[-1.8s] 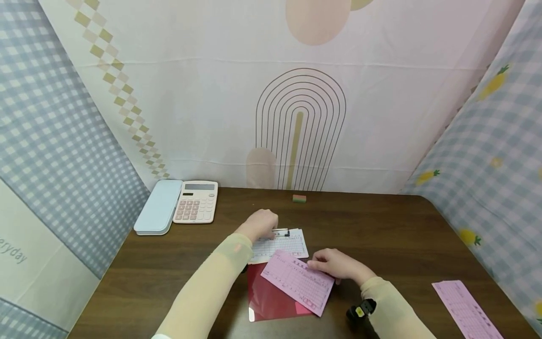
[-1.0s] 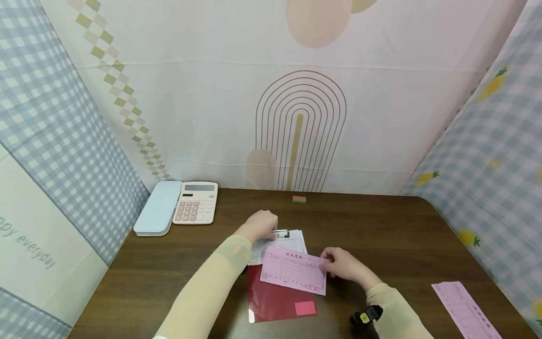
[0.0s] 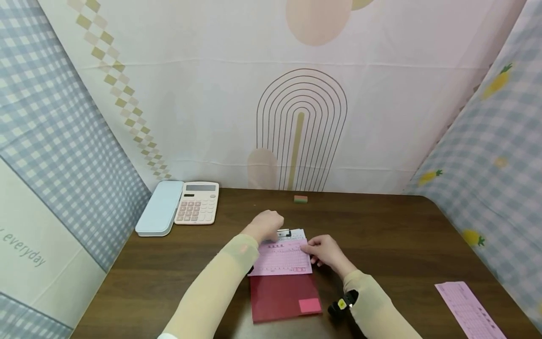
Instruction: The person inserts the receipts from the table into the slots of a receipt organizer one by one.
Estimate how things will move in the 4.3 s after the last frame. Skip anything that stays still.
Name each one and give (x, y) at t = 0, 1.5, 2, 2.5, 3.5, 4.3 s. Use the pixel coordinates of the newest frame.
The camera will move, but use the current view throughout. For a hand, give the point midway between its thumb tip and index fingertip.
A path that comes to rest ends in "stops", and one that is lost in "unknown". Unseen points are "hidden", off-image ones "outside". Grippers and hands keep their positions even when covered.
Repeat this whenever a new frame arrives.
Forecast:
right hand: (305, 250) (302, 241) (302, 239) (305, 232) (341, 239) (380, 258)

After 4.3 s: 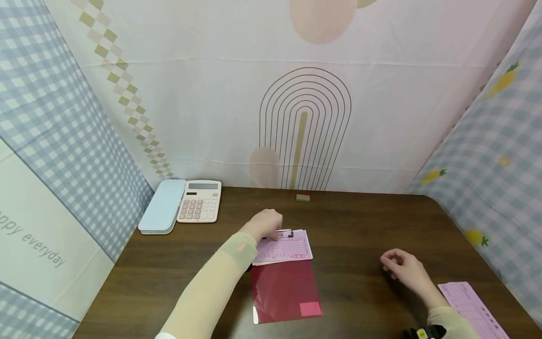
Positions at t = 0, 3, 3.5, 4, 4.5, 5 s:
pink receipt: (473, 312) hidden (442, 303) (421, 316) (419, 312) (411, 300)

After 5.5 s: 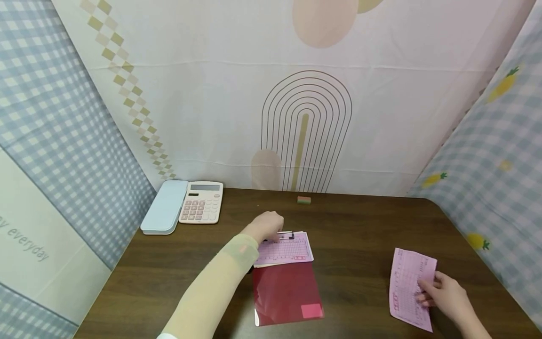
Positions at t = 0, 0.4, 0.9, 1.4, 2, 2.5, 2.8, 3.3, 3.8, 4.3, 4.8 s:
pink receipt: (412, 289) (404, 281) (387, 279) (369, 272) (339, 267) (313, 271) (302, 268) (299, 268) (299, 270) (299, 269) (300, 266)
right hand: (422, 282) (417, 274) (397, 273) (373, 261) (341, 254) (315, 257) (304, 255) (303, 251) (326, 262) stops

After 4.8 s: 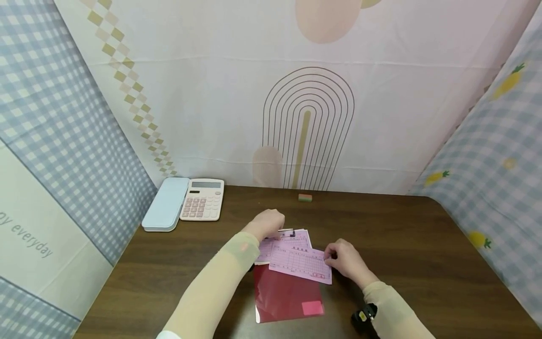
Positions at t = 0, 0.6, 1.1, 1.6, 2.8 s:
pink receipt: (301, 264) (300, 262) (292, 264) (285, 257) (283, 247)
right hand: (327, 258) (327, 256) (317, 250) (307, 240) (306, 232)

